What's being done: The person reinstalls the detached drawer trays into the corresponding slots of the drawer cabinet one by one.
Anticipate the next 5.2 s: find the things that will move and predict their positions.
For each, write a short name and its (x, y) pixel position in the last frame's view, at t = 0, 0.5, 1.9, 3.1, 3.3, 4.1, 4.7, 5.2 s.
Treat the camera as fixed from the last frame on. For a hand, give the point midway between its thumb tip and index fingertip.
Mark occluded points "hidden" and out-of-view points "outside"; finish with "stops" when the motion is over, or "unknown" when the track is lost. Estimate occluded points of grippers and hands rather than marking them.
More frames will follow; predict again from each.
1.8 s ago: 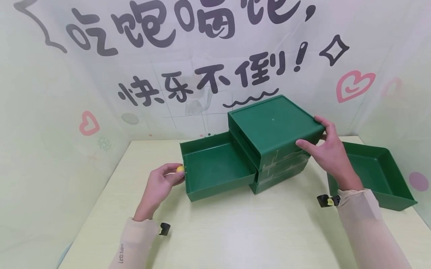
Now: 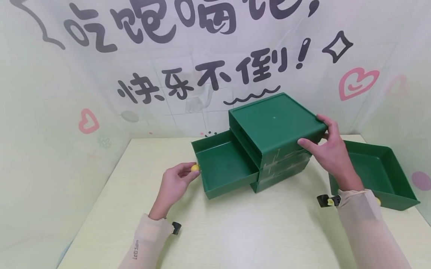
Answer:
green drawer tray with yellow knob: (225, 164) (225, 163) (231, 161) (235, 160) (236, 159) (239, 158) (242, 157) (244, 156)
left hand: (192, 168) (192, 167) (211, 164) (221, 160) (223, 160) (229, 158) (234, 155) (235, 154)

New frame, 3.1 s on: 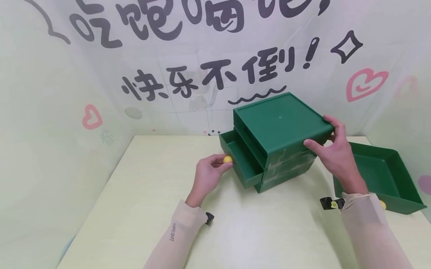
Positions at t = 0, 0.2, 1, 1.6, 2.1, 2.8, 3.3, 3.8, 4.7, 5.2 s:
green drawer tray with yellow knob: (240, 160) (240, 160) (243, 158) (247, 158) stops
left hand: (225, 160) (227, 160) (233, 158) (238, 156) (239, 154) (240, 154) (236, 151) (224, 129) (224, 111) (228, 103)
right hand: (311, 127) (310, 128) (311, 128) (311, 128) (311, 128) (310, 128) (312, 127) (319, 131) (347, 160) (366, 187)

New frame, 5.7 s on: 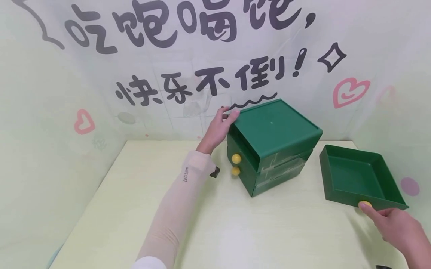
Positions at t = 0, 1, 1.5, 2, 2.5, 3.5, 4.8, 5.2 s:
green drawer cabinet: (273, 146) (273, 146) (273, 147) (269, 147) (260, 146) (253, 150) stops
green drawer tray with yellow knob: (242, 159) (242, 159) (242, 159) (241, 164) (240, 167) (243, 176) stops
green drawer tray with yellow knob: (360, 177) hidden hidden (362, 179) (362, 175) (350, 166) (347, 162) (348, 162)
left hand: (227, 109) (233, 116) (231, 120) (226, 123) (220, 127) (217, 139) (226, 117) (226, 114)

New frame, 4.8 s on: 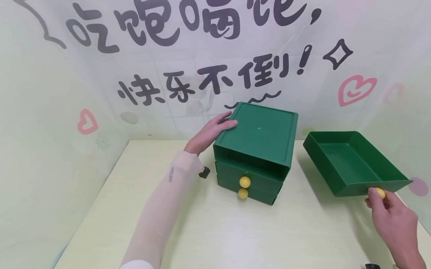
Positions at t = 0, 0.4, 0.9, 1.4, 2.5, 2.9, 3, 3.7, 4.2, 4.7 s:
green drawer cabinet: (256, 152) (256, 152) (255, 152) (251, 150) (243, 148) (240, 148) (239, 148) (236, 146) stops
green drawer tray with yellow knob: (249, 179) (248, 179) (249, 179) (248, 179) (249, 176) (249, 174) (249, 173) (251, 169) stops
green drawer tray with yellow knob: (353, 164) (354, 164) (352, 166) (350, 166) (345, 165) (340, 166) (339, 166) (335, 172) (328, 175) (325, 178)
left hand: (228, 116) (229, 113) (229, 112) (222, 113) (200, 121) (196, 123) (195, 123) (192, 124) (194, 124) (188, 119)
right hand: (367, 194) (368, 194) (365, 195) (365, 195) (366, 195) (365, 194) (365, 194) (366, 198) (362, 198) (360, 199)

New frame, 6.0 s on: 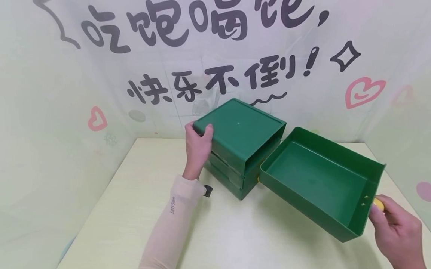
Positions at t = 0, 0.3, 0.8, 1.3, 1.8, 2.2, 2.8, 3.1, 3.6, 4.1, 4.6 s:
green drawer tray with yellow knob: (321, 182) (322, 182) (319, 180) (316, 178) (312, 177) (308, 176) (306, 173) (304, 172) (302, 170) (297, 168) (294, 166)
right hand: (360, 202) (359, 202) (356, 199) (350, 198) (345, 196) (342, 194) (338, 192) (336, 191) (333, 186) (324, 181) (317, 179)

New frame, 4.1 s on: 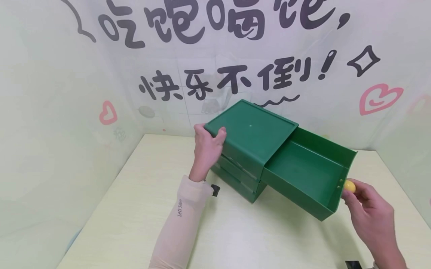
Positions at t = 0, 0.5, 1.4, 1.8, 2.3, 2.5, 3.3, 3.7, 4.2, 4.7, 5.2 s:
green drawer tray with yellow knob: (309, 173) (305, 170) (298, 165) (296, 163) (294, 163) (293, 162) (291, 160) (288, 159) (287, 158) (285, 156) (283, 156)
right hand: (337, 187) (330, 185) (315, 178) (309, 175) (306, 173) (304, 172) (299, 169) (294, 167) (291, 166) (288, 164) (283, 161)

